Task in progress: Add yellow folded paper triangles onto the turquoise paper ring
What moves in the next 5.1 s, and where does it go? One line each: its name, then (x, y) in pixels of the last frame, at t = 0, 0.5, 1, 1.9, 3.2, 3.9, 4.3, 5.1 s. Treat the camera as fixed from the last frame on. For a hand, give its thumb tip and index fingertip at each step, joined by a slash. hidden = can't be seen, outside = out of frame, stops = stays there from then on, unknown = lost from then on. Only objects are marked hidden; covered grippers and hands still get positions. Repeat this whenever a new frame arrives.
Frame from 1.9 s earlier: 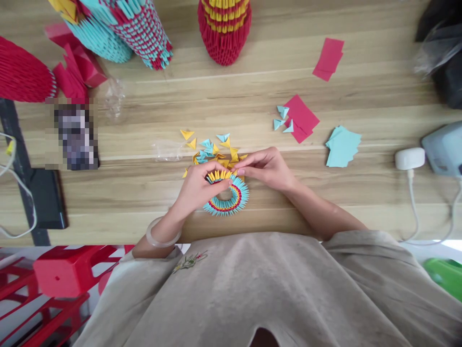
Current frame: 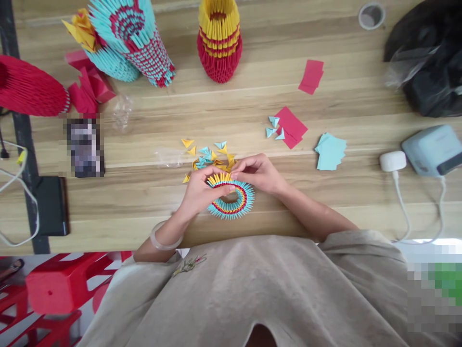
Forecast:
yellow folded paper triangle: hidden hidden (239, 163) (241, 168) (236, 177) (234, 178) (232, 180) (230, 179)
left hand: (240, 191)/(227, 178) (237, 190)/(226, 178) (234, 187)/(231, 183) (232, 184)/(229, 178) (233, 187)/(230, 181) stops
right hand: (230, 182)/(234, 179) (230, 186)/(233, 179) (246, 153)/(244, 155) (238, 175)/(236, 167) (237, 179)/(236, 174) (236, 181)/(238, 175) (236, 183)/(239, 179) (232, 181)/(233, 175)

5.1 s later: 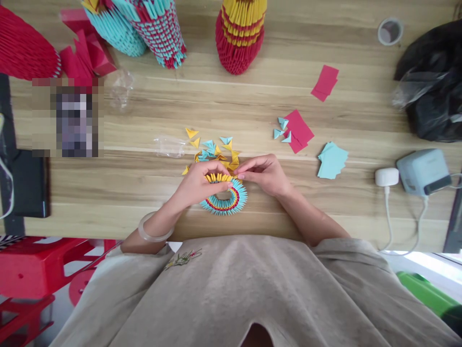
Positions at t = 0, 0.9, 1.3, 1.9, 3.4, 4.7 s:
turquoise paper ring with red and yellow bands: (223, 195) (220, 200) (218, 203) (219, 203) (230, 187) (225, 210)
yellow folded paper triangle: (235, 176) (233, 183) (232, 184) (233, 184) (233, 171) (239, 190)
left hand: (234, 185)/(230, 179) (232, 193)/(228, 185) (234, 195)/(227, 185) (235, 194)/(227, 185) (235, 180)/(235, 168) (238, 198)/(235, 190)
right hand: (237, 179)/(238, 172) (236, 186)/(237, 179) (237, 186)/(239, 181) (236, 187)/(236, 181) (232, 184)/(233, 171) (241, 193)/(241, 190)

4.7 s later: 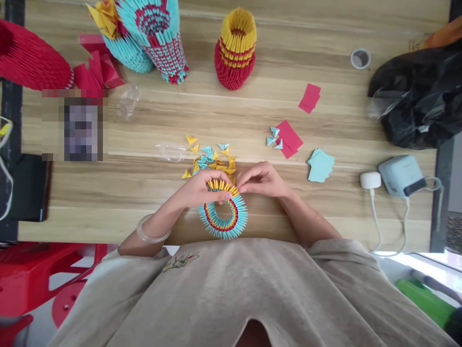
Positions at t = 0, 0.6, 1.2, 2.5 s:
turquoise paper ring with red and yellow bands: (222, 209) (220, 217) (219, 216) (224, 189)
yellow folded paper triangle: (235, 191) (235, 202) (234, 199) hidden
left hand: (235, 198)/(232, 191) (233, 208)/(231, 203) (231, 206)/(229, 201) (230, 177)/(227, 173)
right hand: (238, 193)/(238, 191) (238, 207)/(236, 203) (236, 206)/(233, 203) (225, 188)/(226, 173)

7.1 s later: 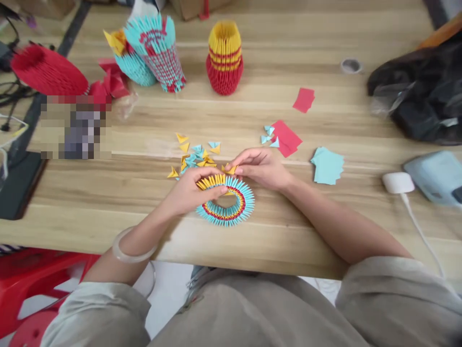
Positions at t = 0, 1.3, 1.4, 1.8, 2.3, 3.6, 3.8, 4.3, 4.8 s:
turquoise paper ring with red and yellow bands: (226, 200) (222, 205) (222, 206) (221, 206) (222, 205) (228, 204) (227, 211) (223, 213) (221, 203)
yellow folded paper triangle: (232, 171) (230, 180) (230, 181) (230, 182) (230, 180) (232, 185) hidden hidden hidden
left hand: (230, 191)/(226, 184) (232, 195)/(220, 191) (231, 196)/(219, 192) (231, 194)/(219, 192) (235, 194)/(220, 191) (236, 198)/(228, 185) (234, 200)/(236, 192) (231, 195)/(233, 189) (230, 185)/(228, 183)
right hand: (235, 173)/(232, 167) (230, 184)/(230, 177) (230, 184)/(230, 177) (231, 183)/(229, 177) (231, 182)/(227, 173) (233, 169)/(233, 171) (233, 163)/(231, 159) (237, 167)/(227, 170) (236, 164)/(235, 163)

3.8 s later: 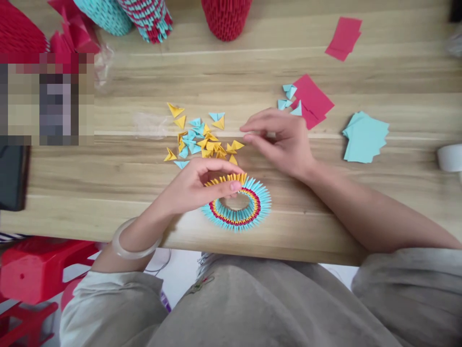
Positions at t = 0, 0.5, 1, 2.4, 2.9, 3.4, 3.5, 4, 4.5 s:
turquoise paper ring with red and yellow bands: (236, 201) (231, 203) (228, 192) (217, 190) (217, 191) (210, 186) (212, 187) (214, 191) (214, 191)
yellow folded paper triangle: (238, 146) (243, 148) (243, 141) (225, 158) (225, 155) (222, 155) (222, 157) (219, 159) (220, 161)
left hand: (245, 189)/(246, 178) (240, 181)/(242, 174) (239, 170)/(235, 167) (229, 175)/(224, 162) (229, 176)/(225, 163) (223, 173)/(220, 161) (224, 173)/(221, 161) (227, 175)/(225, 165) (227, 177)/(222, 171)
right hand: (242, 140)/(238, 134) (246, 145)/(234, 149) (246, 142)/(245, 140) (232, 163)/(227, 159) (232, 152)/(228, 151) (228, 156)/(225, 153) (228, 157)/(224, 154) (222, 163)/(223, 155) (218, 162)/(225, 157)

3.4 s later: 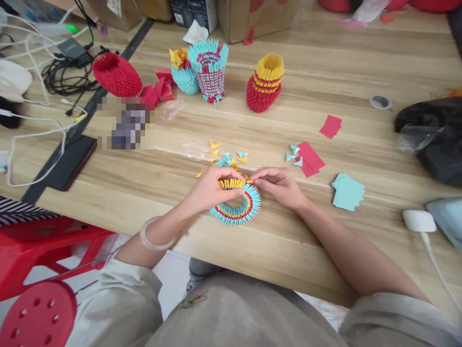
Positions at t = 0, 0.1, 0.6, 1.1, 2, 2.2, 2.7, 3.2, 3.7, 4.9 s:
turquoise paper ring with red and yellow bands: (235, 201) (235, 202) (236, 206) (236, 206) (236, 208) (236, 207) (240, 205) (242, 205) (244, 203) (247, 222)
left hand: (247, 193)/(245, 185) (247, 193)/(245, 185) (248, 196)/(247, 188) (248, 197)/(244, 192) (249, 197)/(246, 191) (250, 196)/(248, 189) (251, 199)/(248, 189) (252, 198)/(250, 189) (252, 196)/(249, 184) (259, 205)/(254, 205)
right hand: (253, 182)/(250, 180) (253, 183)/(249, 181) (249, 187)/(249, 181) (247, 185)/(250, 183) (250, 190)/(250, 185) (250, 189)/(250, 183) (250, 188)/(253, 185) (251, 193)/(256, 188) (250, 189)/(254, 186) (249, 183)/(241, 176)

